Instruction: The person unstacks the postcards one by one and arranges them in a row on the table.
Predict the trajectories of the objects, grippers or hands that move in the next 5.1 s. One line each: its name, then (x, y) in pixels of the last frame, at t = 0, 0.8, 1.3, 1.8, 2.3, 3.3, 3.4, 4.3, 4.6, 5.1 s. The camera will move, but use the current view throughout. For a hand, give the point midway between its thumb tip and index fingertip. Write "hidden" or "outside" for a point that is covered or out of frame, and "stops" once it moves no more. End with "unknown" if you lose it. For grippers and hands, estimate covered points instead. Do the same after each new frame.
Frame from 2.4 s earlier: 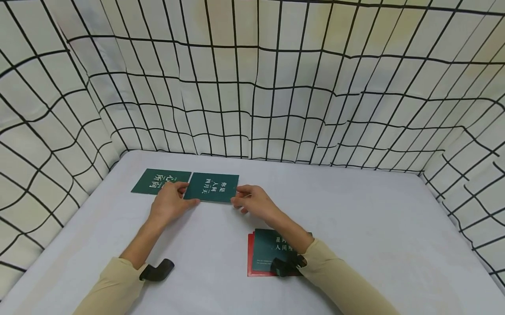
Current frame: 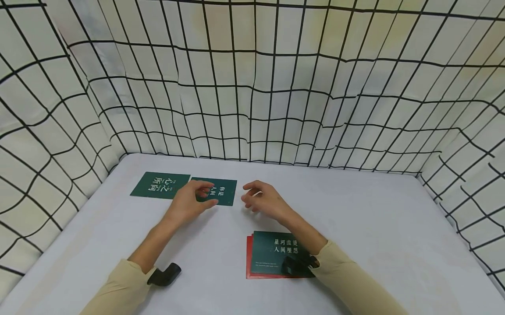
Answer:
left hand: (205, 193) (227, 202) (238, 209) (243, 215) (246, 223) (253, 233) (253, 235) (254, 245) (255, 247) (256, 250)
right hand: (233, 193) (248, 199) (259, 204) (265, 210) (267, 215) (267, 235) (267, 237) (269, 250) (268, 253) (270, 254)

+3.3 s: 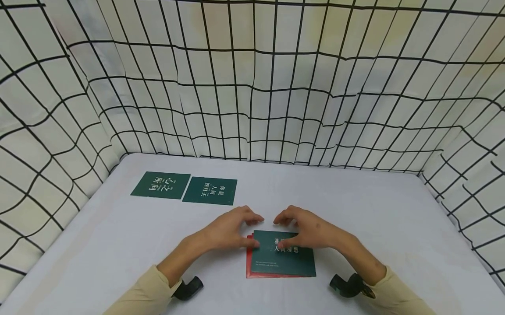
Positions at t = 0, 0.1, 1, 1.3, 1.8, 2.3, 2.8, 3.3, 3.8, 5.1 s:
green postcard reading 星河滚烫 人间理想: (283, 253) (283, 253) (283, 253) (283, 253) (285, 253) (284, 249) (282, 239) (280, 229) (276, 215) (271, 199)
left hand: (253, 233) (253, 234) (254, 245) (255, 247) (256, 249) (256, 248) (255, 238) (252, 227) (247, 215) (241, 203)
right hand: (266, 234) (267, 237) (269, 249) (268, 253) (270, 253) (269, 246) (267, 235) (268, 225) (277, 202) (284, 193)

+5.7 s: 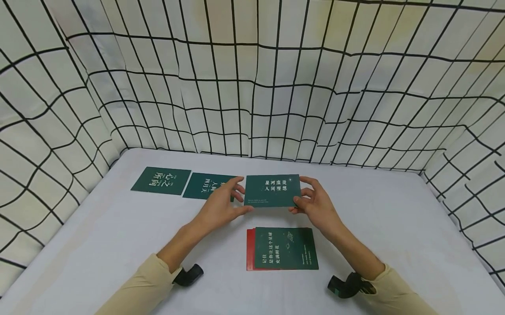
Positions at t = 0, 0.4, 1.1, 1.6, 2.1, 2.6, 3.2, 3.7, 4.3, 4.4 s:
green postcard reading 星河滚烫 人间理想: (272, 191) (271, 189) (268, 188) (265, 188) (263, 187) stops
right hand: (287, 187) (285, 187) (281, 193) (278, 194) (277, 195) stops

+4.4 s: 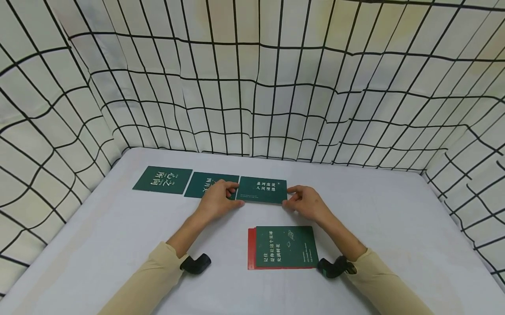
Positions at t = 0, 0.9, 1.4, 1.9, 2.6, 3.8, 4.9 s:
left hand: (231, 194) (233, 194) (245, 199) (255, 213) (259, 228) (260, 245) (261, 245)
right hand: (276, 196) (277, 197) (278, 200) (278, 207) (278, 227) (278, 247) (280, 245)

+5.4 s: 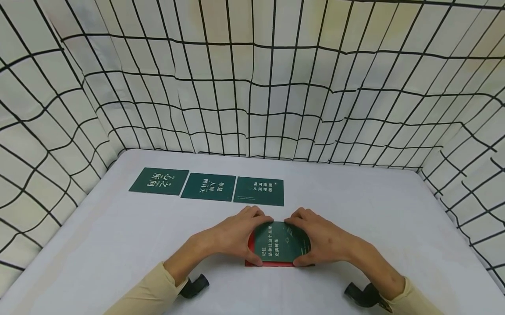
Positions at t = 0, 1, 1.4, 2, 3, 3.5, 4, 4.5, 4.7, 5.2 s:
green postcard with three text lines and small drawing: (285, 242) (289, 219) (291, 212) (291, 201) (300, 189) (306, 186) (311, 185) stops
left hand: (259, 240) (263, 218) (265, 211) (265, 202) (274, 194) (274, 191) (278, 189) unknown
right hand: (277, 241) (283, 220) (286, 213) (297, 191) (313, 182) (318, 179) (323, 179) (327, 180) (327, 182) (324, 185)

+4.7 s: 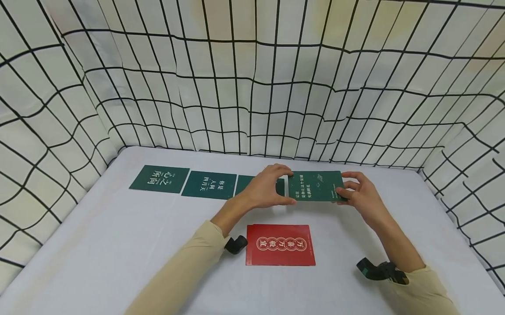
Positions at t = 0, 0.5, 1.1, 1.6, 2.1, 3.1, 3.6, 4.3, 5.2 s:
right hand: (328, 181) (325, 184) (322, 188) (321, 191) (322, 193) (320, 193) (315, 189) (305, 196) (288, 215)

